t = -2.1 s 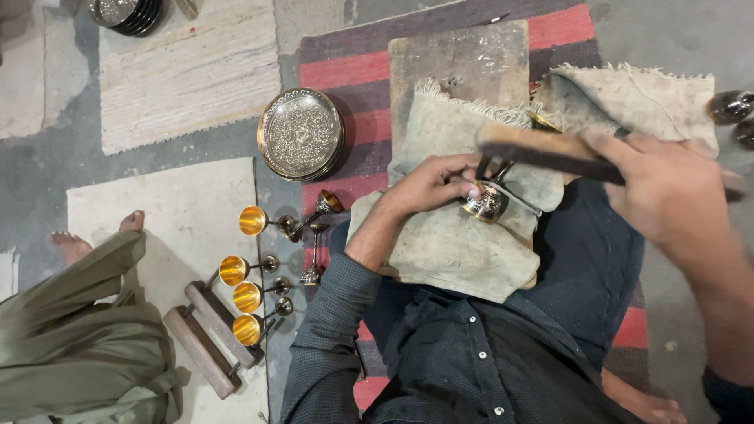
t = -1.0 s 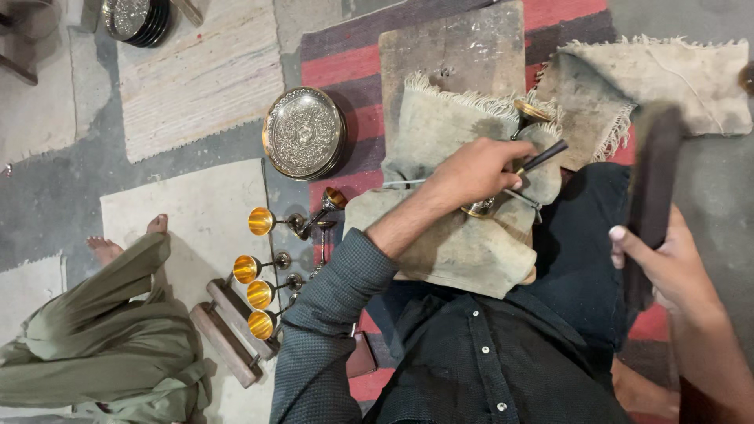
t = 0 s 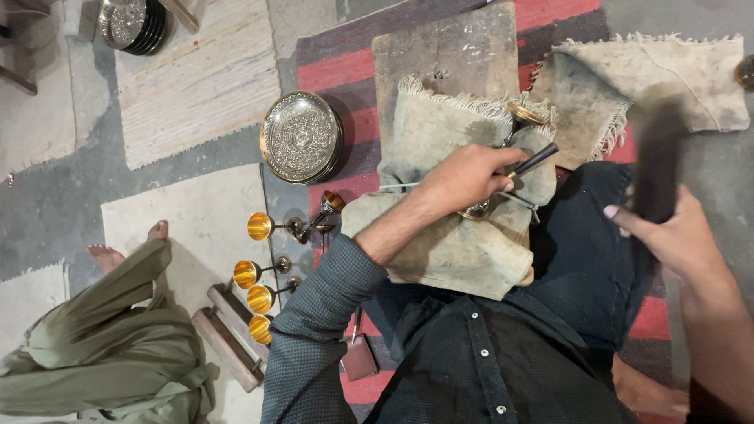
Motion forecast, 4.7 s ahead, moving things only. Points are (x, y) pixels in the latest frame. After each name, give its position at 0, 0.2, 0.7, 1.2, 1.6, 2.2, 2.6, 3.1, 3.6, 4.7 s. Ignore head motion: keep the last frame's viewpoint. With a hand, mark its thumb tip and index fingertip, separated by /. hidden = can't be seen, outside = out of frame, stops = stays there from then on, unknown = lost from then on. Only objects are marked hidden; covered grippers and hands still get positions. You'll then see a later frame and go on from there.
wooden mallet stick: (655, 171) (642, 175) (657, 162) (616, 184) (614, 186) (657, 165) (659, 163) (681, 135) (624, 171) (597, 81)
dark engraving chisel: (533, 161) (532, 161) (534, 163) (533, 163) (532, 162) (530, 161) (528, 160) (525, 158) (527, 156) (448, 155)
left hand: (515, 186)/(528, 158) (511, 188)/(525, 159) (511, 189)/(529, 161) (510, 189)/(530, 161) (509, 188)/(532, 159) (508, 187)/(532, 161) (506, 187)/(532, 159) (501, 185)/(527, 162) (505, 184)/(527, 162) (454, 184)/(456, 159)
right hand: (608, 214)/(630, 197) (608, 217)/(629, 195) (604, 209)/(626, 193) (610, 215)/(631, 188) (613, 209)/(641, 181) (614, 201)/(637, 178) (615, 200)/(642, 178) (619, 196)/(645, 180) (626, 190)/(661, 159) (555, 134)/(573, 107)

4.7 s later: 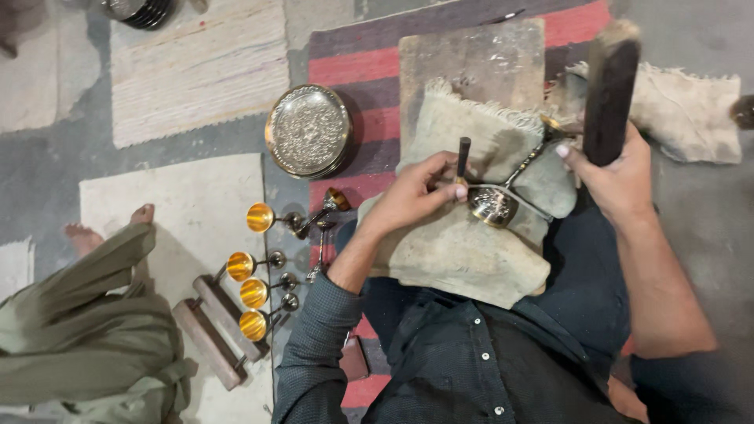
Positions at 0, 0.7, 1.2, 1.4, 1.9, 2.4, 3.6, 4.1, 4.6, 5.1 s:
wooden mallet stick: (609, 104) (660, 189) (637, 183) (608, 189) (596, 188) (612, 188) (630, 206) (614, 197) (670, 209) (632, 238)
dark engraving chisel: (462, 161) (523, 181) (527, 182) (524, 186) (525, 183) (528, 184) (532, 184) (531, 187) (533, 186) (527, 197)
left hand: (466, 190)/(469, 166) (516, 209)/(525, 173) (514, 208)/(526, 173) (515, 209)/(527, 172) (512, 208)/(525, 170) (515, 208)/(527, 173) (516, 210)/(529, 173) (515, 209)/(534, 177) (515, 208)/(534, 176) (514, 216)/(536, 186)
right hand: (564, 150)/(583, 127) (617, 233)/(652, 202) (634, 224)/(661, 190) (628, 225)/(654, 192) (627, 229)/(643, 187) (633, 221)/(649, 191) (628, 217)/(657, 204) (630, 223)/(653, 205) (632, 230)/(656, 220) (614, 270)/(645, 242)

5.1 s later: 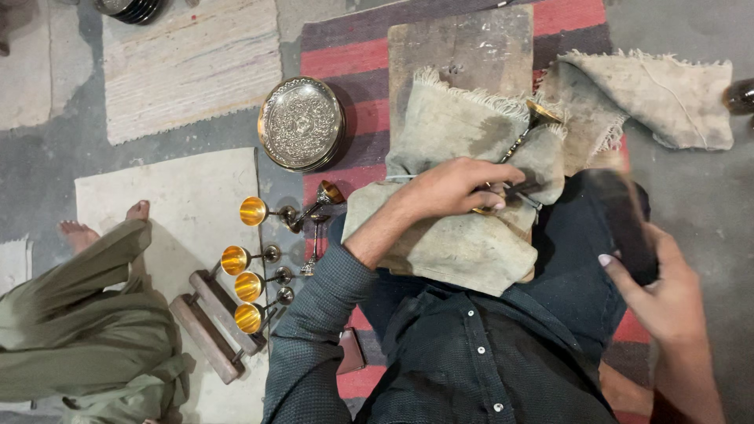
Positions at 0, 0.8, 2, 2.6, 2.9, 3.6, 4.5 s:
wooden mallet stick: (624, 226) (621, 210) (612, 187) (608, 182) (620, 172) (641, 157) (625, 151)
dark engraving chisel: (518, 186) (522, 182) (512, 176) (506, 176) (504, 172) (499, 171) (493, 166)
left hand: (506, 205)/(527, 175) (501, 202)/(523, 173) (496, 199)/(513, 170) (493, 198)/(508, 169) (491, 197)/(506, 165) (489, 194)/(504, 165) (485, 192)/(498, 164)
right hand: (606, 258)/(637, 230) (620, 243)/(648, 200) (640, 226)/(648, 166) (631, 207)/(654, 153) (633, 205)/(648, 155) (637, 195)/(651, 133) (633, 183)/(637, 124)

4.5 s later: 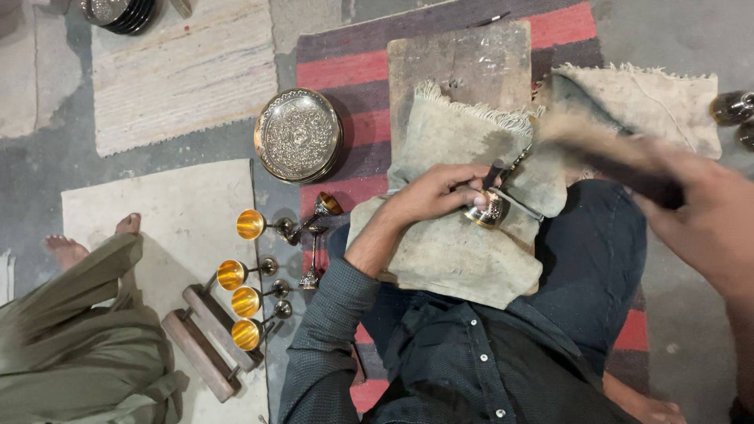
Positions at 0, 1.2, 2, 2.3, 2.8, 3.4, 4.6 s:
wooden mallet stick: (622, 163) (520, 101) (513, 108) (517, 111) (514, 120) (642, 198) (602, 164)
dark engraving chisel: (491, 177) (465, 176) (466, 131) (489, 117) (490, 135) (492, 162) (513, 165)
left hand: (484, 203)/(497, 175) (461, 205)/(454, 183) (460, 149)/(459, 136) (498, 114)/(489, 112) (494, 123)/(490, 118) (498, 189)/(501, 155) (502, 195)/(520, 153)
right hand: (631, 194)/(634, 137) (534, 141)/(552, 119) (524, 142)/(544, 125) (524, 143)/(545, 125) (521, 149)/(544, 123) (594, 248)/(617, 218) (611, 204)/(633, 150)

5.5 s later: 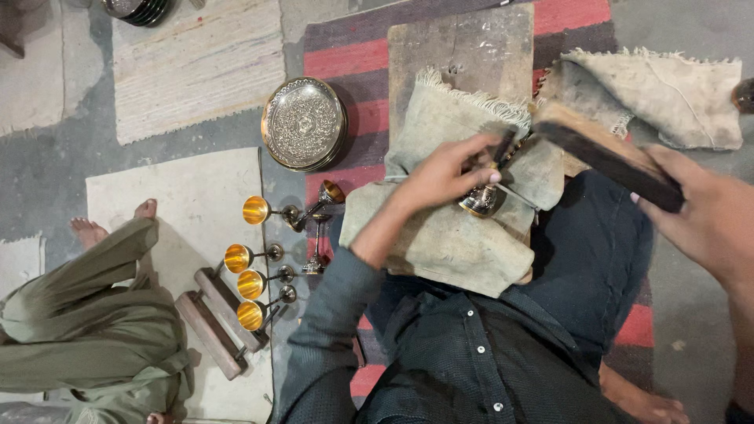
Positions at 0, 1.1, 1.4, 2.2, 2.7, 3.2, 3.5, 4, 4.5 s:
wooden mallet stick: (613, 159) (592, 164) (598, 158) (588, 163) (578, 173) (591, 175) (681, 156) (620, 189) (664, 175)
dark engraving chisel: (502, 150) (496, 171) (503, 164) (502, 170) (498, 177) (502, 178) (505, 178) (512, 173) (516, 175)
left hand: (500, 179)/(506, 141) (496, 194)/(492, 160) (496, 192)/(494, 160) (499, 195)/(500, 162) (498, 199)/(502, 168) (498, 200)/(506, 169) (499, 200)/(508, 166) (502, 197)/(510, 161) (507, 198)/(516, 164)
right hand: (634, 202)/(652, 155) (630, 184)/(639, 138) (625, 192)/(642, 140) (612, 193)/(639, 142) (616, 198)/(625, 155) (612, 214)/(629, 177) (606, 209)/(634, 175) (634, 226)/(668, 180) (621, 208)/(656, 179)

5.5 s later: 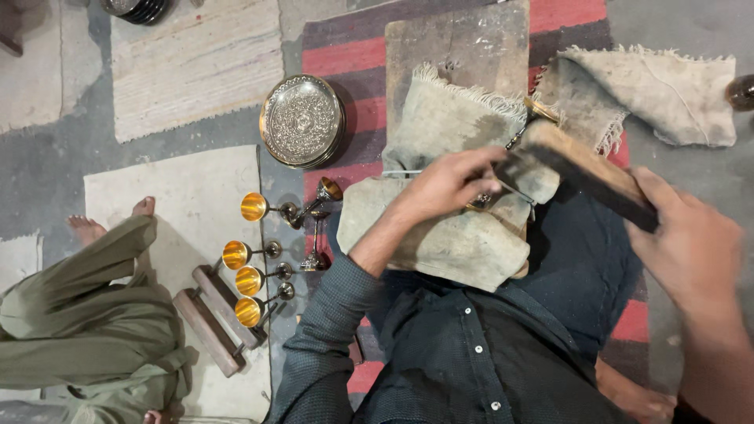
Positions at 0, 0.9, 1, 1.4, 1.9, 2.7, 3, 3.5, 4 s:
wooden mallet stick: (595, 177) (558, 82) (616, 99) (654, 204) (690, 193) (660, 209) (613, 202) (669, 221) (607, 208)
dark engraving chisel: (507, 165) (490, 148) (487, 169) (524, 178) (526, 178) (527, 177) (524, 173) (534, 183) (534, 182)
left hand: (498, 188)/(504, 154) (493, 182)/(489, 151) (498, 192)/(504, 151) (502, 199)/(523, 169) (504, 198)/(526, 167) (504, 196)/(528, 168) (505, 193)/(526, 162) (513, 202)/(538, 172) (511, 203)/(536, 171)
right hand: (630, 221)/(644, 179) (547, 128)/(585, 94) (568, 166)/(612, 128) (606, 241)/(634, 226) (598, 225)/(625, 213) (601, 226)/(625, 208) (624, 239)/(650, 216) (595, 234)/(626, 215) (597, 229)/(617, 225)

